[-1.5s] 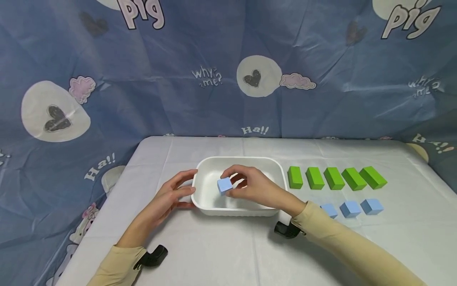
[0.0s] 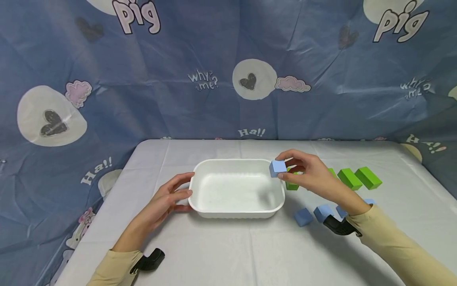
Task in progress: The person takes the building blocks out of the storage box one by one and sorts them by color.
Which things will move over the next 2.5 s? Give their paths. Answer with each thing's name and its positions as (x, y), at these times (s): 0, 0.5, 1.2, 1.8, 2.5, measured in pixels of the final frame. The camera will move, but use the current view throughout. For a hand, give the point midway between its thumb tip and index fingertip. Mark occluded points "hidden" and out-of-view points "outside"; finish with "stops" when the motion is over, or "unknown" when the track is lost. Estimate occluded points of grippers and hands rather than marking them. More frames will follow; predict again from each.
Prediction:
light blue cube block: (278, 168) (306, 161) (346, 168) (369, 172) hidden
right hand: (274, 168) (302, 161) (341, 167) (366, 172) unknown

